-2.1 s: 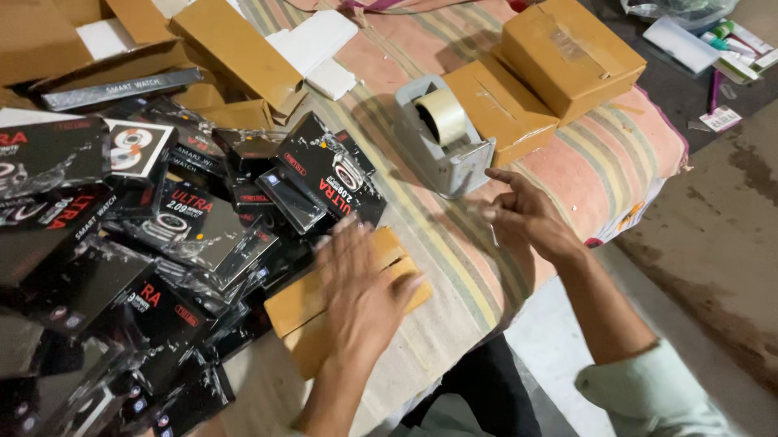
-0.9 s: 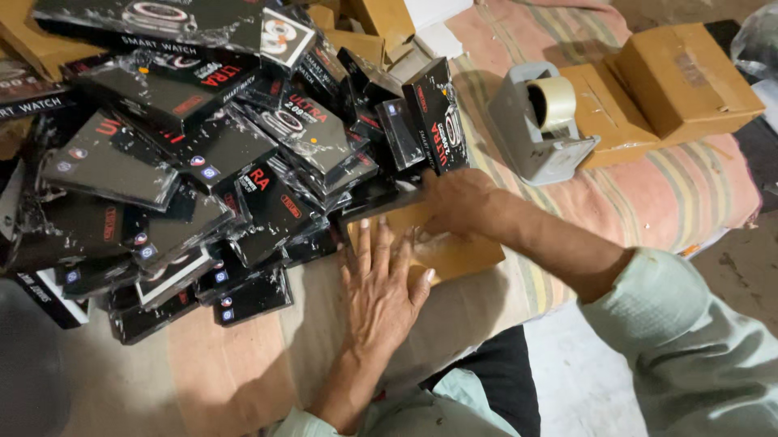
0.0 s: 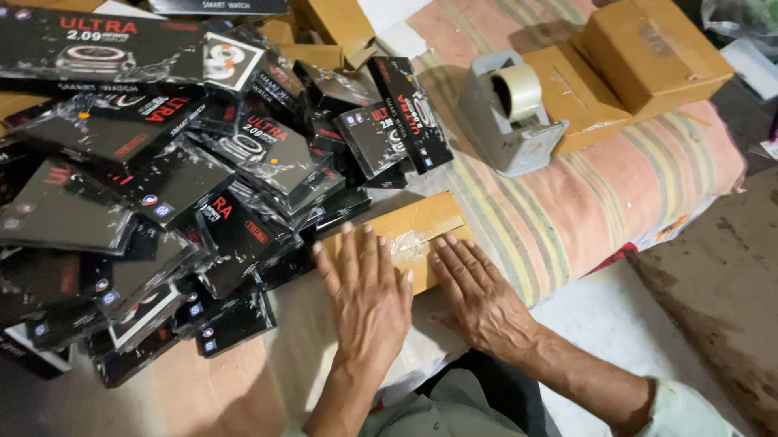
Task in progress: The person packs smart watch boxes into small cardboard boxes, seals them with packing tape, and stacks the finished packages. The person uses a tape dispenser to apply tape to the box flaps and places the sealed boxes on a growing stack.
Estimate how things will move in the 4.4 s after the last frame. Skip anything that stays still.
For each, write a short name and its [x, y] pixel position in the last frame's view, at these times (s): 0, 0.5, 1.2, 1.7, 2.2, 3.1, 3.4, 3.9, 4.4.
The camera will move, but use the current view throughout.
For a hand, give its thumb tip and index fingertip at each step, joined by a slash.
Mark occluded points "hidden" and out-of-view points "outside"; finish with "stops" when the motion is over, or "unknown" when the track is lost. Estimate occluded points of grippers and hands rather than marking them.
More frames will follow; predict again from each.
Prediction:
small brown cardboard box: [399, 249] [395, 250] [410, 251] [409, 251] [428, 264] [420, 248] [440, 255] [423, 250] [423, 240]
strip of clear tape: [407, 244] hidden hidden [410, 242] [429, 273] hidden hidden hidden hidden
left hand: [405, 275]/[380, 237] [437, 254]/[430, 204] [400, 234]/[378, 222] [406, 230]/[365, 229] [405, 290]/[368, 243] [420, 218]/[389, 220] [427, 300]/[408, 251] [469, 317]/[420, 258] [408, 258]/[399, 233]
right hand: [436, 315]/[442, 254] [431, 230]/[422, 199] [404, 213]/[424, 206] [419, 224]/[437, 200] [458, 265]/[458, 210] [440, 195]/[456, 192] [437, 242]/[458, 231] [435, 256]/[448, 213] [453, 229]/[456, 210]

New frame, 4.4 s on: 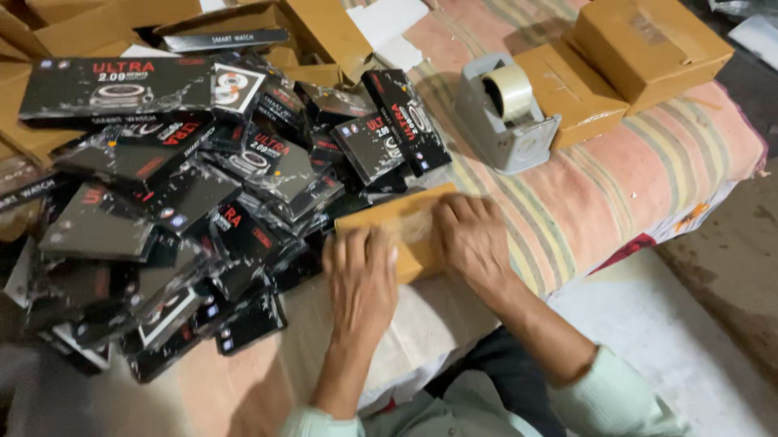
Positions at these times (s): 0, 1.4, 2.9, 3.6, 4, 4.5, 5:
left hand: [394, 255]/[384, 232] [421, 254]/[359, 228] [409, 234]/[356, 216] [391, 231]/[366, 207] [389, 231]/[366, 210] [390, 232]/[358, 223] [370, 242]/[361, 216]
right hand: [434, 224]/[435, 207] [440, 255]/[473, 220] [421, 207]/[461, 178] [417, 212]/[426, 185] [402, 222]/[419, 189] [415, 217]/[417, 194] [439, 286]/[408, 206]

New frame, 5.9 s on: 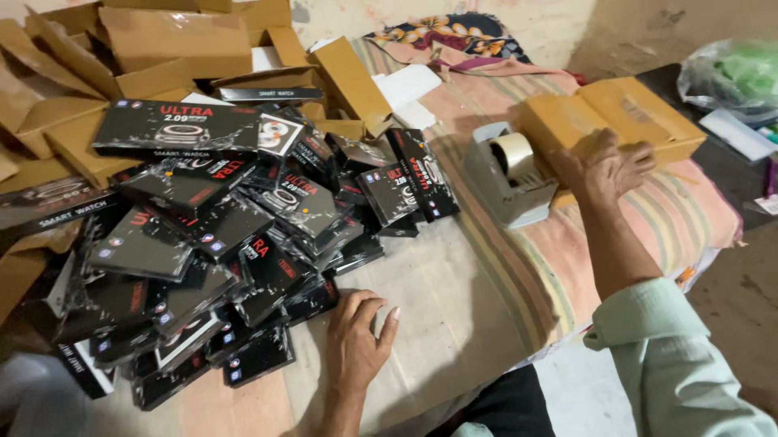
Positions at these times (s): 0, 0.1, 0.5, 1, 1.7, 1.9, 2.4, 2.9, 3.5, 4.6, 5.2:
small brown cardboard box: [176, 42] [176, 42] [176, 42] [176, 42] [326, 69] [406, 83] [383, 322] [372, 318] [376, 316] [372, 318] [382, 312]
black Ultra smart watch box: [423, 172] [423, 172] [423, 172] [423, 172] [423, 172] [423, 172] [423, 172] [423, 172] [423, 172] [325, 299] [382, 323]
left hand: [396, 309]/[381, 301] [394, 308]/[380, 300] [395, 300]/[383, 306] [399, 304]/[388, 308] [396, 302]/[386, 301] [372, 304]/[372, 313] [375, 336]/[358, 317] [360, 351]/[339, 298] [334, 356]/[303, 293] [338, 355]/[320, 318] [316, 349]/[307, 291]
right hand: [558, 154]/[604, 133] [556, 144]/[607, 122] [407, 175]/[410, 147] [249, 80]/[250, 35] outside [495, 152]/[492, 138] [459, 351]/[449, 338] [400, 313]/[412, 260] [443, 220]/[440, 217] [385, 363]/[341, 263] [439, 325]/[386, 275]

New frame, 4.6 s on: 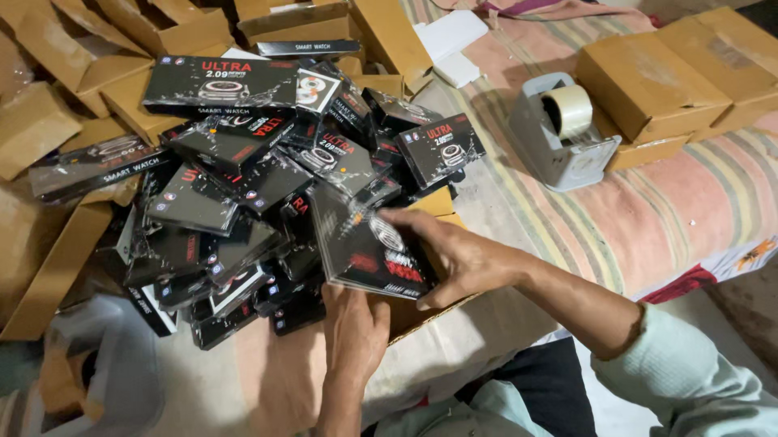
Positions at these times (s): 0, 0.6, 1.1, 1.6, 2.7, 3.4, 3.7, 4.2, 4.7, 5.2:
small brown cardboard box: [413, 273] [423, 268] [443, 270] [442, 271] [448, 254] [446, 255] [446, 255] [446, 255] [447, 248] [448, 257]
black Ultra smart watch box: [371, 246] [423, 277] [454, 274] [450, 270] hidden hidden hidden hidden hidden hidden
strip of clear tape: hidden hidden hidden hidden hidden [586, 140] [588, 155] [575, 173] [588, 238] [455, 251]
left hand: [380, 304]/[364, 268] [361, 295]/[353, 241] [412, 276]/[396, 257] [417, 280]/[372, 222] [516, 272]/[493, 204] [581, 237]/[578, 169] [562, 240]/[577, 171] [568, 234]/[569, 175] [510, 244]/[469, 201] [469, 284]/[411, 248]
right hand: [426, 311]/[387, 214] [480, 283]/[429, 231] [484, 293]/[465, 248] [490, 293]/[491, 262] [609, 123]/[624, 118] [598, 133]/[618, 120] [606, 164]/[620, 158] [581, 180]/[583, 192] [586, 225]/[587, 236] [465, 249]/[475, 242]

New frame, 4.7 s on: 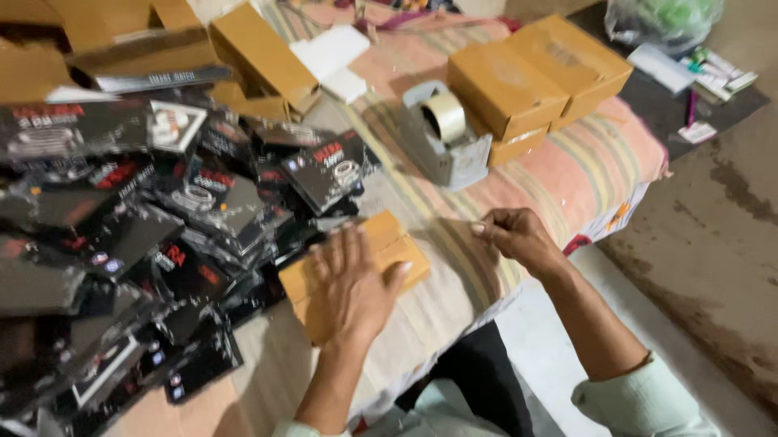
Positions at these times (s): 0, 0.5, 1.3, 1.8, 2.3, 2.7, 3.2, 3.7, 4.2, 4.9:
small brown cardboard box: [354, 276] [352, 286] [353, 280] [352, 278] [348, 282] [348, 284] [352, 307] [357, 309] [355, 336] [496, 105]
strip of clear tape: [480, 240] [353, 282] [364, 270] [364, 270] [355, 281] [361, 294] [370, 310] [368, 324] [366, 339] hidden
left hand: [407, 263]/[362, 226] [372, 313]/[306, 288] [376, 313]/[317, 281] [343, 327]/[295, 296] [346, 305]/[303, 276] [364, 247]/[338, 249] [349, 326]/[303, 294] [375, 338]/[349, 309] [328, 338]/[272, 312] [350, 320]/[339, 300]
right hand: [475, 229]/[479, 238] [360, 279]/[371, 269] [384, 247]/[409, 217] [312, 357]/[312, 277] [373, 265]/[389, 222] [388, 265]/[402, 230] [390, 273]/[397, 233] [374, 320]/[361, 279] [400, 306]/[404, 257] [547, 182]/[551, 144]

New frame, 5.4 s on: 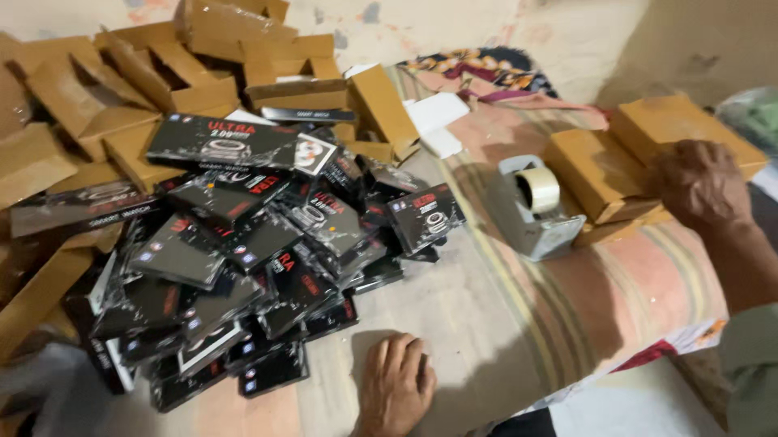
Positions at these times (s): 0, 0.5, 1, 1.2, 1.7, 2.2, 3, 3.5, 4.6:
small brown cardboard box: [687, 136] [667, 132] stops
brown cardboard box with white lining: [292, 70] [292, 70] [279, 70] [286, 75] [431, 113] [414, 326] [416, 351] [422, 352] [452, 348]
black Ultra smart watch box: [425, 217] [425, 217] [425, 217] [425, 217] [425, 217] [425, 217] [490, 180] [417, 324] [456, 337]
left hand: [427, 362]/[419, 342] [466, 320]/[450, 322] [457, 302]/[445, 309] [448, 301]/[437, 307] [433, 290]/[433, 299] [379, 370]/[363, 339] [382, 359]/[348, 307] [371, 354]/[345, 314] [446, 361]/[397, 296]
right hand: [653, 174]/[661, 164] [474, 189]/[471, 169] [303, 87]/[295, 69] [305, 70]/[304, 69] [493, 153]/[494, 141] [454, 390]/[453, 350] [462, 259]/[467, 177] [452, 370]/[387, 268] [515, 434]/[493, 354]

